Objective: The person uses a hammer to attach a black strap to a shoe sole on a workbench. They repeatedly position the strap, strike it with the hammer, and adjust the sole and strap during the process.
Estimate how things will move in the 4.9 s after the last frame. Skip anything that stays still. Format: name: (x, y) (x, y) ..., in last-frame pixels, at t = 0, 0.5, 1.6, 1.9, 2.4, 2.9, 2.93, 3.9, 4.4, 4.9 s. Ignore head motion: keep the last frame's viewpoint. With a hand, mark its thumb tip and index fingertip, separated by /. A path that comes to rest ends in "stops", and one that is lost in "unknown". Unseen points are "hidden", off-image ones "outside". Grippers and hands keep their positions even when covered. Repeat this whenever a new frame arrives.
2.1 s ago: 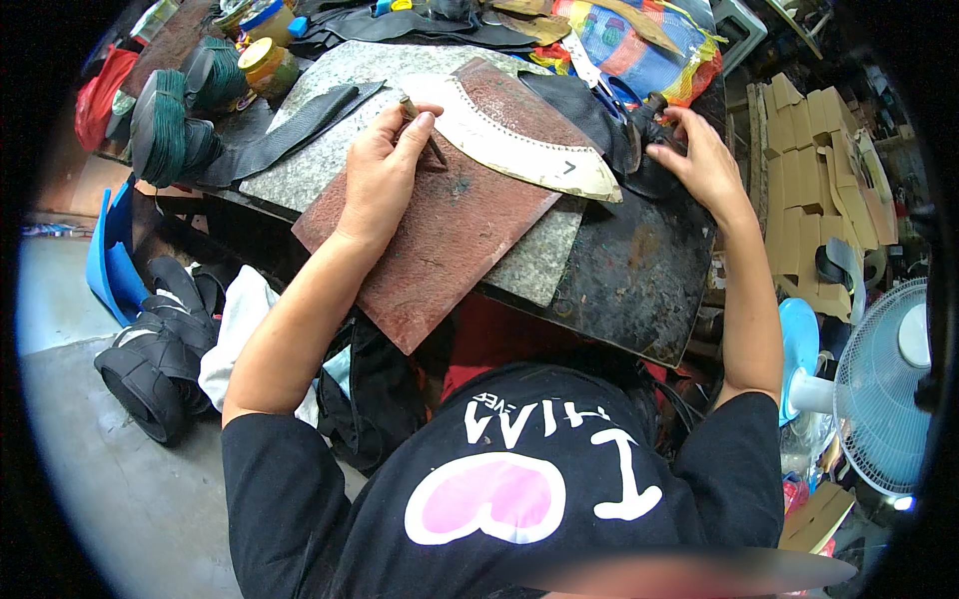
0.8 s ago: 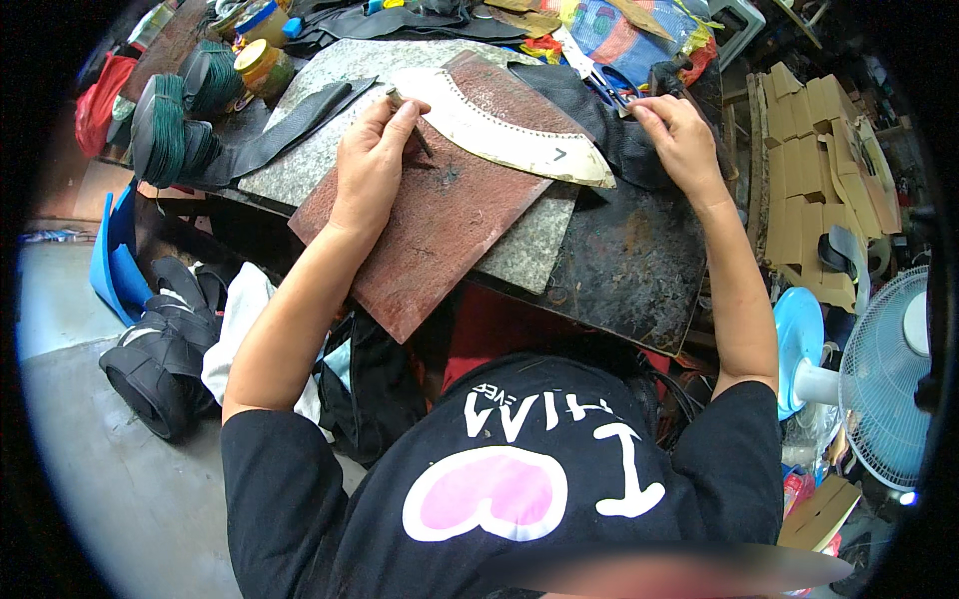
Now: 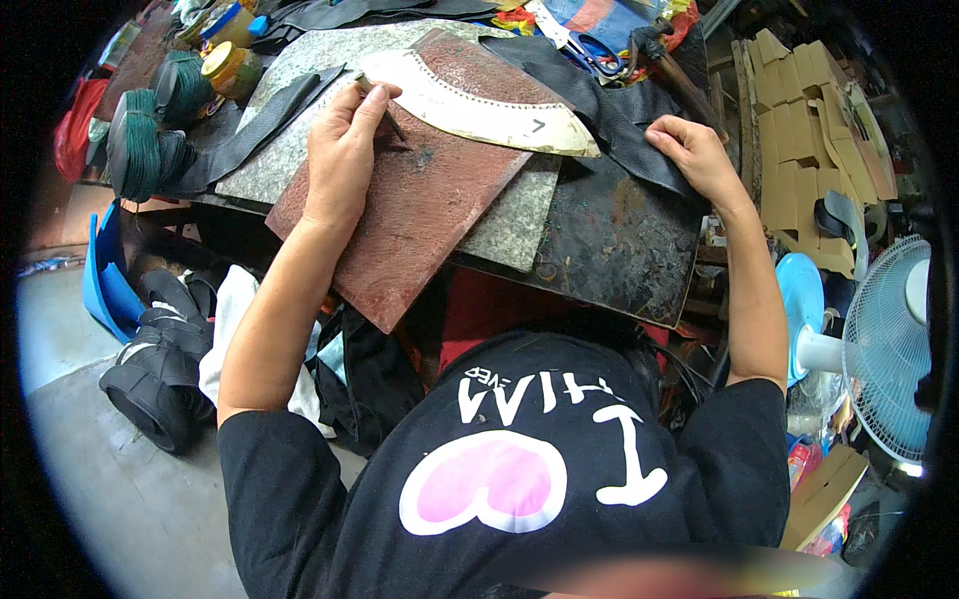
curved cream pattern template marked 7: (474, 117) (474, 117) (474, 117) (474, 117) (474, 117) (474, 117) (474, 117) (464, 113) (646, 226) (633, 253)
curved black leather strap: (637, 138) (689, 232) (642, 165) (649, 191) (620, 211) (603, 227) (602, 228) (601, 241) (593, 248) (593, 248)
slim metal punch tool: (385, 112) (383, 112) (647, 206) (646, 228) (607, 290) (604, 288) (603, 288) (589, 309) stops
left hand: (380, 89)/(398, 92) (380, 86)/(397, 91) (621, 205)/(635, 193) (621, 229)/(626, 219) (589, 281)/(592, 282) (583, 277)/(586, 281) (582, 276)/(585, 281) (584, 302)/(573, 301) (574, 302)/(566, 306) (562, 302)/(561, 306)
right hand: (646, 137)/(651, 137) (724, 237)/(707, 219) (654, 135)/(656, 115) (664, 151)/(672, 135) (669, 134)/(687, 114) (650, 210)/(642, 178) (646, 228)/(633, 190) (557, 122)/(562, 110) (753, 183)/(745, 161) (721, 152)/(701, 124)

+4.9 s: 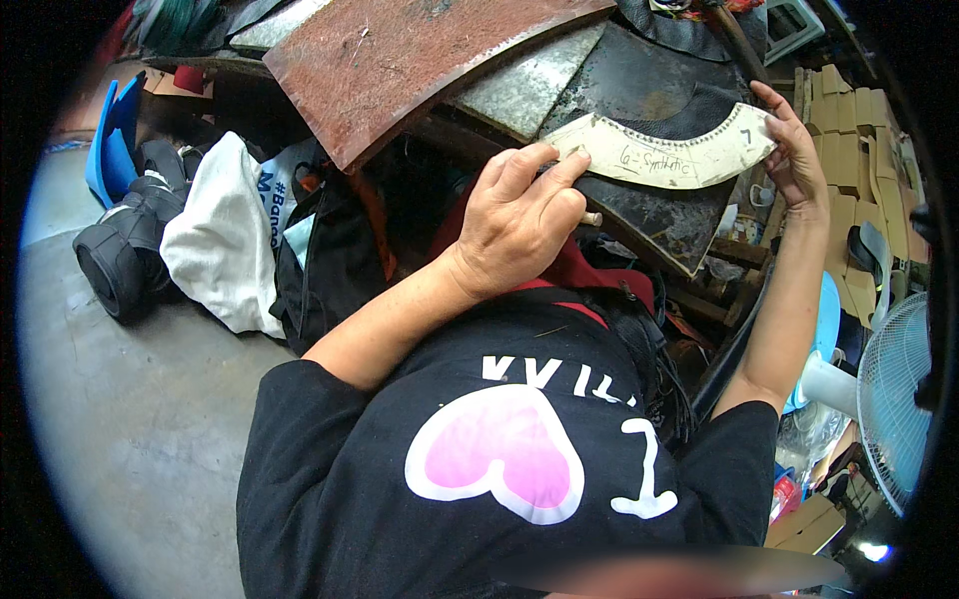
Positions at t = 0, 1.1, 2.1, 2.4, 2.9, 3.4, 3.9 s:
curved cream pattern template marked 7: (662, 162) (651, 150) (652, 145) (665, 145) stops
slim metal punch tool: (589, 219) (584, 198) (586, 188) (636, 183) (634, 156) (643, 144) (634, 165)
left hand: (567, 209)/(565, 204) (566, 188)/(558, 181) (562, 184)/(565, 173) (602, 182)/(604, 168) (614, 177)/(610, 148) (622, 174)/(624, 137) (618, 178)/(614, 149)
right hand: (771, 117)/(752, 89) (710, 111)/(720, 77) (708, 107)/(720, 81) (707, 107)/(720, 84) (707, 101)/(720, 79) (707, 101)/(719, 80) (709, 126)/(713, 94)

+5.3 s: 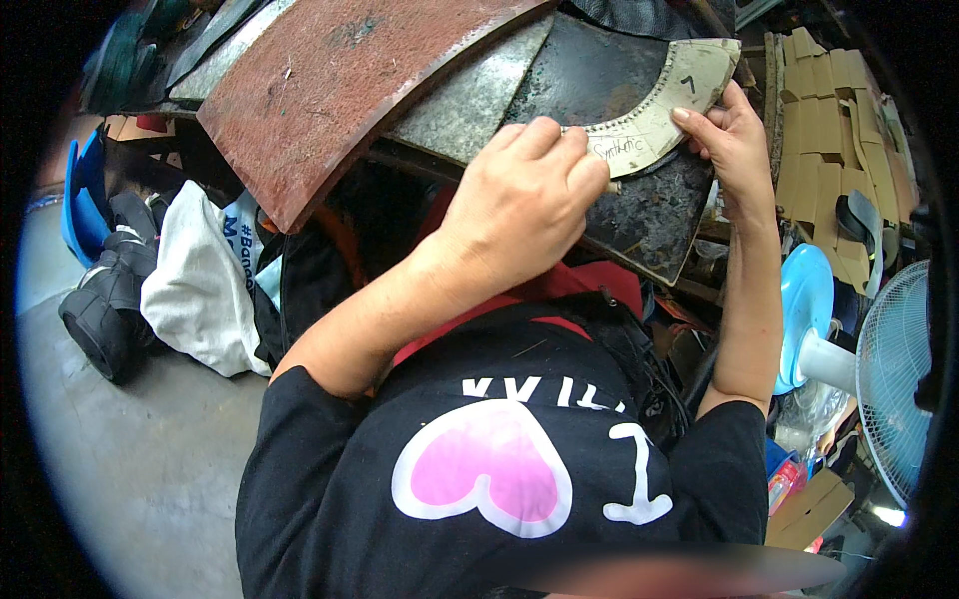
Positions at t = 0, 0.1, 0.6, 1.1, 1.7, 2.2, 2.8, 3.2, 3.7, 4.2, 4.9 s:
curved cream pattern template marked 7: (629, 147) (632, 145) (641, 139) (652, 137) stops
left hand: (582, 198)/(581, 175) (582, 193)/(578, 166) (593, 184)/(598, 164) (625, 173)/(621, 151) (616, 178)/(625, 150) (615, 175)/(625, 149) (619, 176)/(627, 148) (617, 175)/(625, 151) (619, 171)/(626, 152) (618, 173)/(620, 153) (623, 171)/(628, 150)
right hand: (674, 108)/(683, 76) (672, 105)/(683, 72) (671, 105)/(686, 81) (677, 101)/(687, 102) (706, 71)/(707, 63) (695, 68)/(698, 45) (713, 27)/(689, 44) (695, 72)/(691, 55) (698, 69)/(697, 54) (728, 30)/(712, 48) (682, 80)/(699, 75)

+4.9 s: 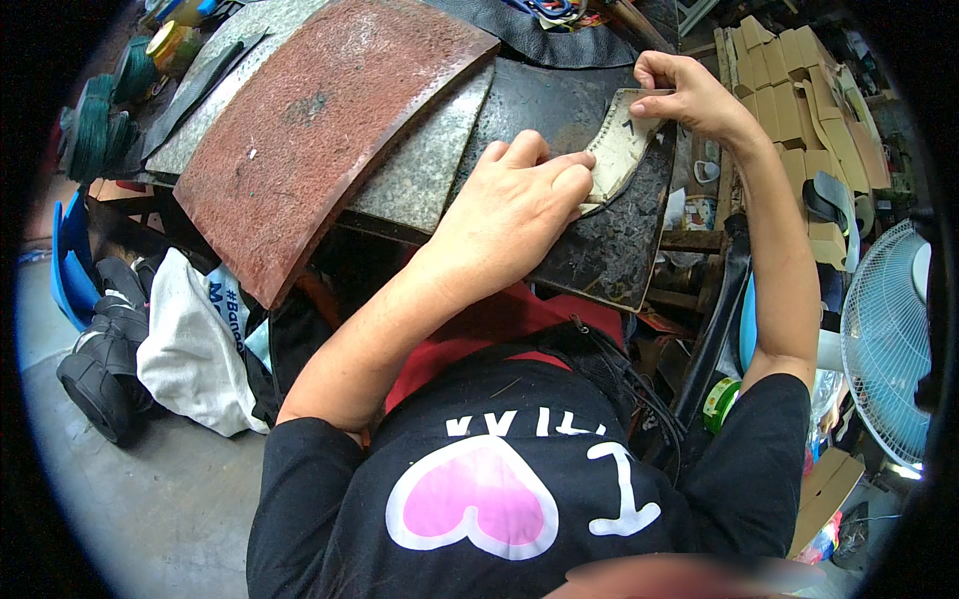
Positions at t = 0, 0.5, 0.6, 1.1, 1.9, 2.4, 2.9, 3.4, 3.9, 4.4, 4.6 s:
curved cream pattern template marked 7: (605, 171) (605, 172) (606, 172) (608, 171) (611, 172) (610, 172) (610, 172) (610, 173) (608, 171) (593, 179) (572, 188)
slim metal punch tool: hidden hidden hidden hidden hidden hidden hidden hidden hidden (608, 226) (588, 251)
left hand: (576, 209)/(578, 188) (573, 213)/(574, 193) (573, 211)/(573, 193) (571, 214)/(574, 195) (572, 214)/(575, 195) (571, 213)/(578, 195) (570, 211)/(578, 192) (574, 212)/(571, 196) (571, 210)/(573, 192) (576, 228)/(574, 213) (561, 255)/(554, 240)
right hand: (629, 103)/(645, 95) (620, 101)/(623, 101) (622, 103)/(624, 97) (626, 107)/(633, 91) (633, 108)/(630, 99) (630, 107)/(628, 94) (633, 100)/(635, 94) (629, 98)/(629, 92) (624, 93)/(626, 76) (608, 147)/(615, 101) (612, 144)/(613, 98)

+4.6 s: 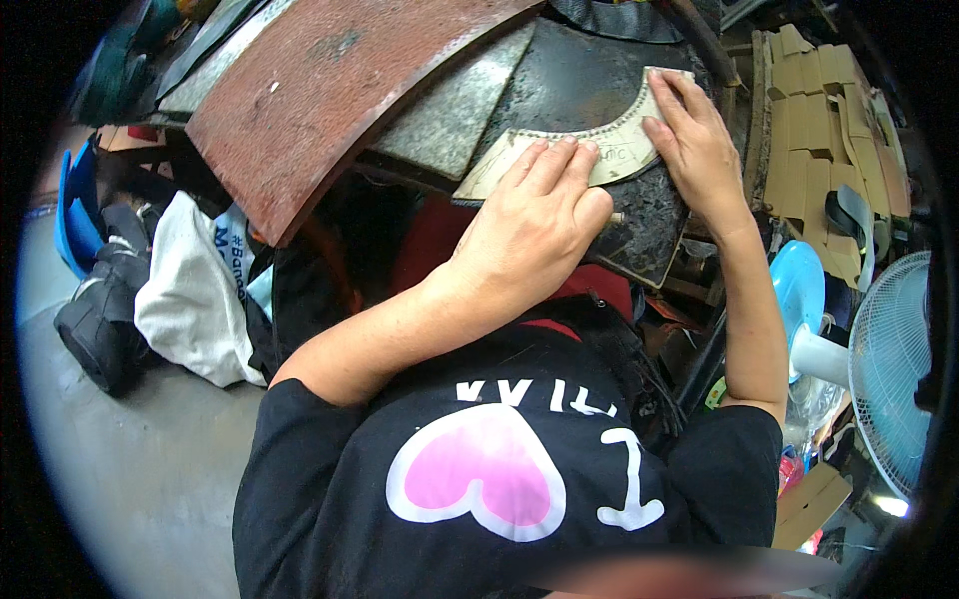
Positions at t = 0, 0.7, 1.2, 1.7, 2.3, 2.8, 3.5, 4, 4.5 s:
curved cream pattern template marked 7: (604, 154) (587, 163) (576, 165) (578, 165) (569, 165) (564, 157) (576, 153) (618, 144) (636, 140)
curved black leather strap: (629, 178) (629, 178) (560, 188) (555, 192) (543, 197) (605, 186) stops
slim metal punch tool: (616, 219) (512, 212) (494, 263) (496, 259) (501, 258) (520, 237) (577, 238) (613, 201) (627, 192)
left hand: (587, 220)/(582, 203) (489, 217)/(477, 211) (478, 224)/(464, 239) (481, 238)/(467, 237) (482, 221)/(468, 234) (504, 225)/(480, 222) (549, 228)/(542, 215) (578, 198)/(579, 186) (594, 191)/(599, 177)
right hand: (647, 118)/(652, 74) (639, 127)/(652, 95) (633, 168)/(643, 93) (623, 171)/(634, 98) (631, 173)/(623, 107) (630, 178)/(624, 111) (627, 178)/(623, 115) (631, 164)/(638, 103) (665, 98)/(660, 84)

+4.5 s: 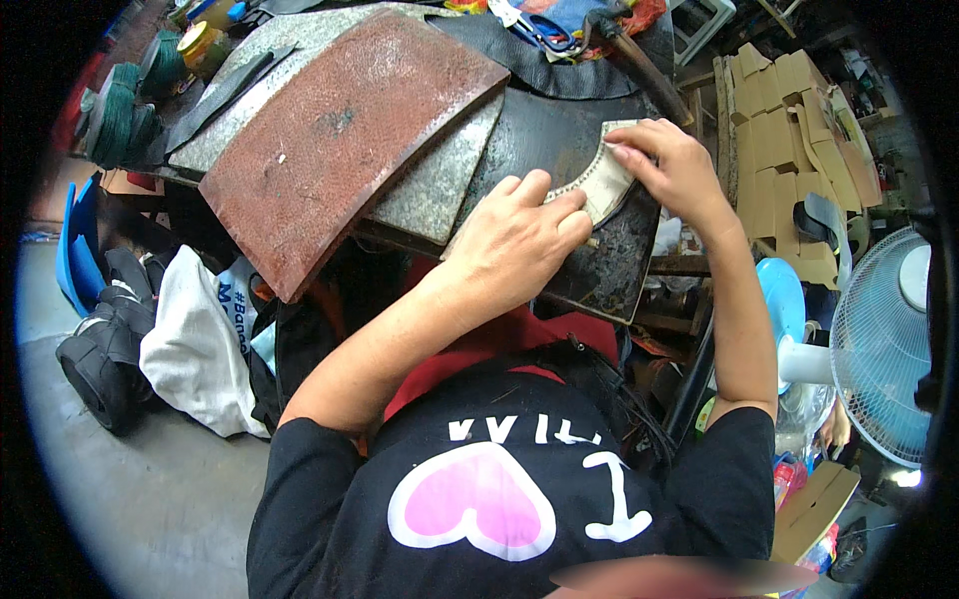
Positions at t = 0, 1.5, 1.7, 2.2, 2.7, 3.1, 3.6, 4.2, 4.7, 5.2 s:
hammer: (626, 51) (640, 175) (676, 164) (644, 182) (644, 176) (599, 174) (541, 201) (665, 149) (672, 174) (673, 161)
curved cream pattern template marked 7: (593, 195) (595, 198) (566, 208) stops
slim metal punch tool: (592, 241) (589, 233) (589, 232) (538, 267) (531, 270) (535, 275) (538, 276) (533, 264) (526, 262) (525, 259)
left hand: (563, 243)/(566, 231) (560, 235)/(564, 222) (562, 236)/(562, 224) (520, 270)/(512, 261) (515, 277)/(505, 263) (522, 277)/(509, 268) (519, 279)/(509, 271) (516, 272)/(509, 260) (514, 267)/(506, 258) (517, 263)/(509, 254)
right hand: (622, 149)/(618, 135) (663, 195)/(661, 160) (682, 199)/(681, 164) (668, 203)/(666, 166) (641, 214)/(641, 169) (603, 211)/(599, 167) (571, 225)/(569, 189) (674, 175)/(680, 148) (672, 203)/(679, 178) (678, 188)/(684, 163)

